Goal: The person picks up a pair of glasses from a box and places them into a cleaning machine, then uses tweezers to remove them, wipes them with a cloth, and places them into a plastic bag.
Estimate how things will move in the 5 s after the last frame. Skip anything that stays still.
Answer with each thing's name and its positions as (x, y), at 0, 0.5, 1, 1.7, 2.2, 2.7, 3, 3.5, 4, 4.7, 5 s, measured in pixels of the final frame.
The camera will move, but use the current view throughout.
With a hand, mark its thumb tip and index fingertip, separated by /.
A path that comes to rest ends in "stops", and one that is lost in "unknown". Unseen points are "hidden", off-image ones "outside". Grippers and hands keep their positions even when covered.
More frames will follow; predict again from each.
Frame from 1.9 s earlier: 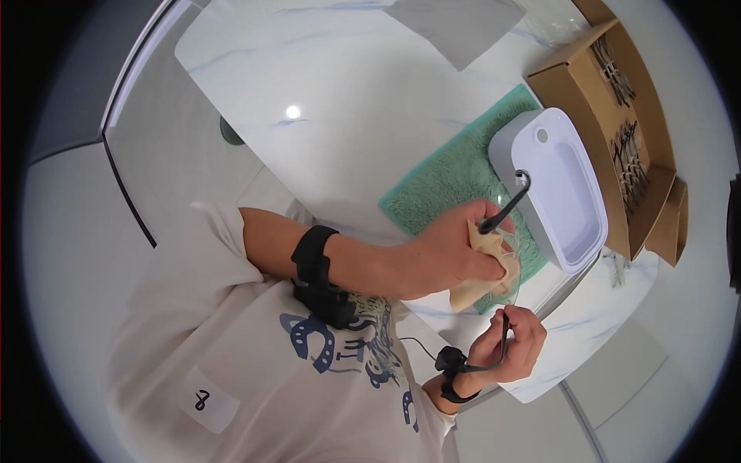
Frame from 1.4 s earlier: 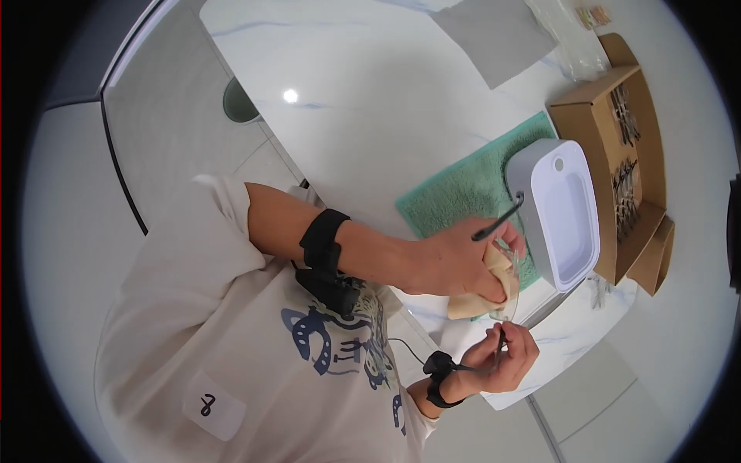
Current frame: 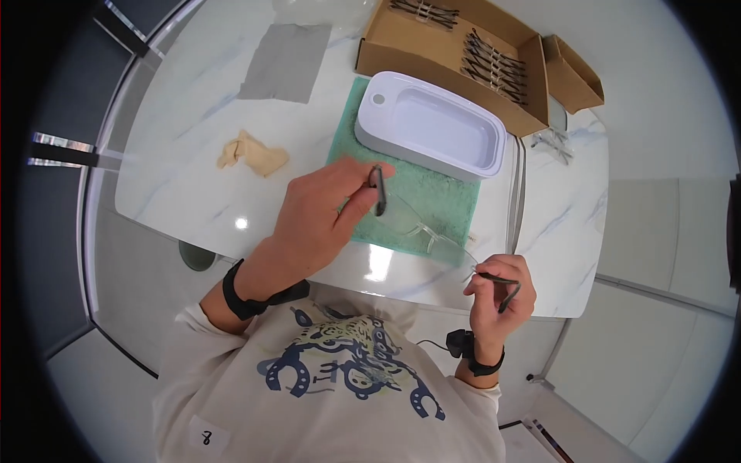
black-armed rimless glasses: (431, 236) (447, 236) (440, 235) (467, 259) (468, 275) (476, 298) (469, 283) (443, 262) (414, 263) (398, 257) (397, 257)
left hand: (366, 191)/(388, 174) (383, 221)/(403, 209) (382, 215)/(397, 211) (388, 188)/(396, 172) (423, 95)/(426, 84) (439, 35)/(440, 30) outside outside (310, 34)/(325, 17) (313, 29)/(331, 8) (307, 19)/outside
right hand: (471, 272)/(479, 267) (499, 258)/(505, 241) (484, 265)/(482, 249) (499, 290)/(498, 284) (497, 306)/(499, 302) (496, 329)/(499, 325) (495, 318)/(496, 315) (472, 290)/(474, 286) (453, 289)/(456, 283) (437, 279)/(440, 273) (437, 279)/(439, 273)

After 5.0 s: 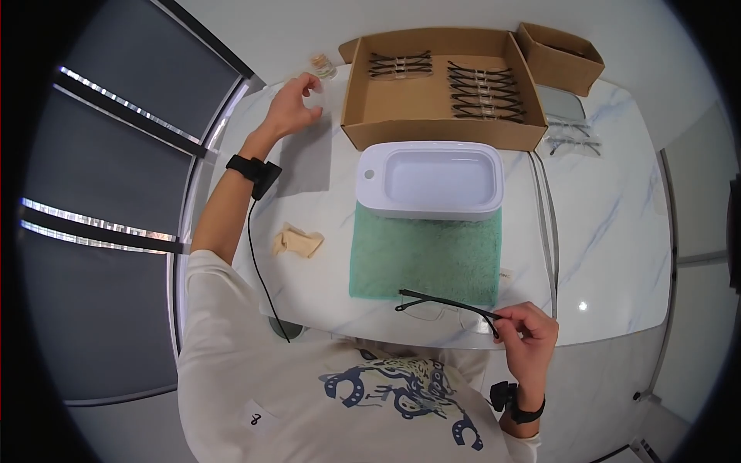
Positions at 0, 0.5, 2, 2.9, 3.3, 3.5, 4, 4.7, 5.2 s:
black-armed rimless glasses: (452, 307) (456, 311) (473, 312) (469, 314) (468, 308) (465, 305) (455, 308) (465, 315) (462, 310)
clear plastic bag: (313, 93) (290, 106) (407, 287) (408, 294) (426, 296) (429, 296) (446, 309) (465, 316) (467, 309)
left hand: (316, 108)/(317, 85) (291, 123)/(291, 86) (377, 292)/(431, 263) (388, 305)/(432, 279) (418, 320)/(451, 281) (418, 311)/(452, 279) (434, 316)/(467, 295) (453, 317)/(488, 295) (458, 318)/(499, 275)
right hand: (496, 321)/(497, 314) (500, 326)/(501, 320) (523, 329)/(532, 323) (519, 332)/(526, 325) (515, 326)/(522, 321) (510, 324)/(516, 318) (483, 316)/(491, 310) (471, 313)/(478, 306) (463, 319)/(476, 318)

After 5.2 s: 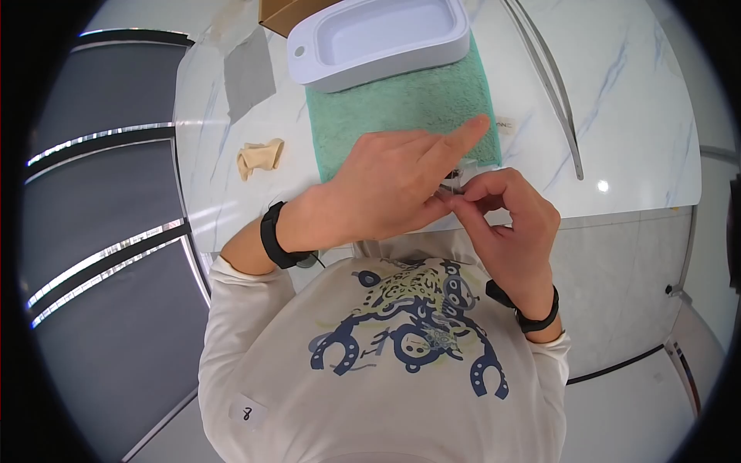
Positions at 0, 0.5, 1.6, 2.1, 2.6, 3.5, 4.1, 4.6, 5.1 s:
black-armed rimless glasses: (448, 183) (454, 184) (459, 176) (475, 172) (481, 166) (488, 163) (489, 155) (508, 133) (505, 118)
clear plastic bag: (455, 181) (461, 180) (469, 172) (485, 171) (488, 165) (500, 164) (501, 155) (513, 137) (526, 121)
left hand: (449, 196)/(489, 119) (443, 190)/(498, 124) (454, 189)/(479, 154) (464, 185)/(491, 151) (465, 178)/(495, 143) (466, 157)/(502, 131) (469, 151)/(512, 119) (472, 148)/(512, 96) (470, 128)/(495, 81)
right hand: (453, 197)/(471, 191) (473, 188)/(481, 187) (475, 185)/(485, 183) (499, 186)/(511, 185) (492, 179)/(520, 152) (510, 166)/(515, 174) (510, 154)/(511, 163) (527, 135)/(532, 139) (545, 120)/(548, 131)

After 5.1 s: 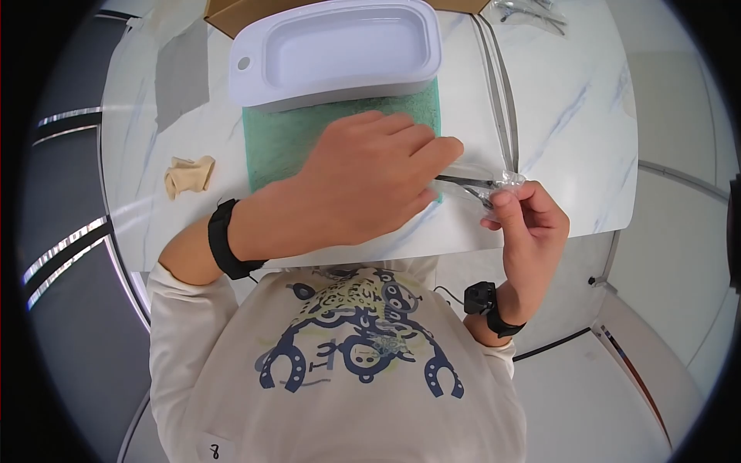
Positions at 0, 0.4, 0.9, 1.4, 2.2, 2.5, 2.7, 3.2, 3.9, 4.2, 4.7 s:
black-armed rimless glasses: (454, 182) (444, 166) (405, 139) (379, 133) (422, 134) (435, 126) (462, 116) (475, 98) (587, 68) (564, 30) (546, 21)
clear plastic bag: (475, 188) (467, 170) (428, 148) (375, 136) (399, 134) (416, 128) (440, 114) (455, 95) (578, 65) (553, 27) (537, 22)
left hand: (416, 187)/(453, 149) (408, 172)/(428, 144) (386, 143)/(411, 102) (397, 173)/(409, 100) (369, 168)/(377, 96) (371, 119)/(392, 99) (400, 102)/(413, 86) (402, 76)/(413, 64) (415, 84)/(432, 53) (328, 84)/(341, 60) (295, 97)/(304, 75)
right hand: (494, 187)/(494, 194) (489, 173)/(488, 184) (393, 194)/(429, 108) (400, 185)/(419, 131) (449, 173)/(473, 135) (462, 164)/(483, 135) (477, 152)/(497, 124) (502, 136)/(516, 107) (608, 104)/(615, 85) (591, 55)/(590, 41) (573, 41)/(568, 26)

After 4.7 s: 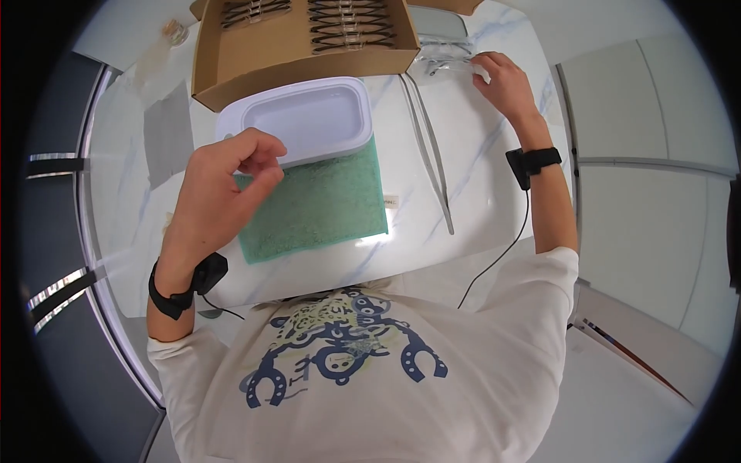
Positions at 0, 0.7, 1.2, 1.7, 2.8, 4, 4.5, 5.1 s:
black-armed rimless glasses: (454, 64) (451, 66) (453, 73) (454, 80) (453, 83) (470, 79) stops
clear plastic bag: (446, 66) (445, 68) (447, 76) (448, 83) (448, 86) (468, 80) stops
left hand: (270, 168)/(274, 154) (259, 163)/(263, 150) (265, 168)/(267, 156) (267, 170)/(269, 158) (270, 172)/(273, 161) (236, 220)/(238, 209) (248, 341)/(247, 324) (116, 313)/(116, 303)
right hand: (478, 75)/(473, 62) (467, 77)/(465, 57) (470, 84)/(468, 64) (469, 86)/(464, 70) (483, 75)/(483, 71) (483, 68)/(482, 60) (520, 87)/(519, 81) (587, 76)/(582, 74)

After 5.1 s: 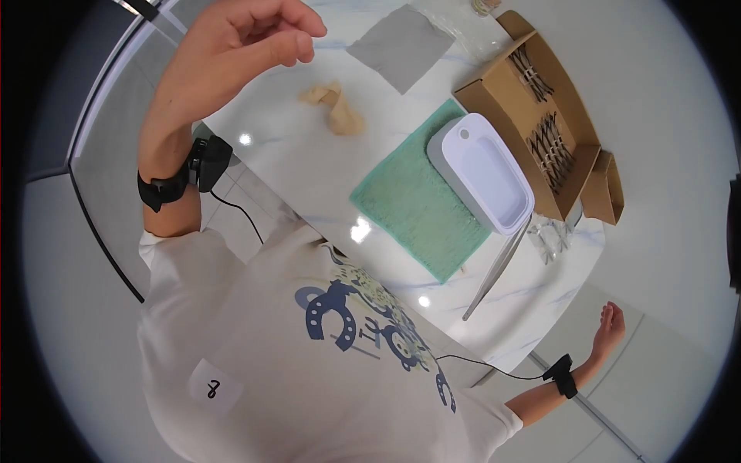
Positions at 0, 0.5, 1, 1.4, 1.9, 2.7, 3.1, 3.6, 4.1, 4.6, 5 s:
left hand: (300, 46)/(307, 45) (362, 107)/(413, 89) (468, 198)/(502, 189) (467, 240)/(482, 251) (418, 270)/(429, 272) (412, 223)/(454, 221) (417, 219)/(452, 204) (376, 181)/(397, 157) (365, 159)/(388, 130) (374, 155)/(394, 126) (373, 168)/(394, 144)
right hand: (610, 307)/(608, 304) (622, 299)/(620, 297) (613, 256)/(615, 256) (595, 288)/(596, 288) (504, 296)/(506, 295) (519, 295)/(532, 291) (494, 296)/(512, 295) (491, 304)/(510, 301) (491, 297)/(513, 297) (489, 294)/(503, 294) (500, 290)/(511, 294)

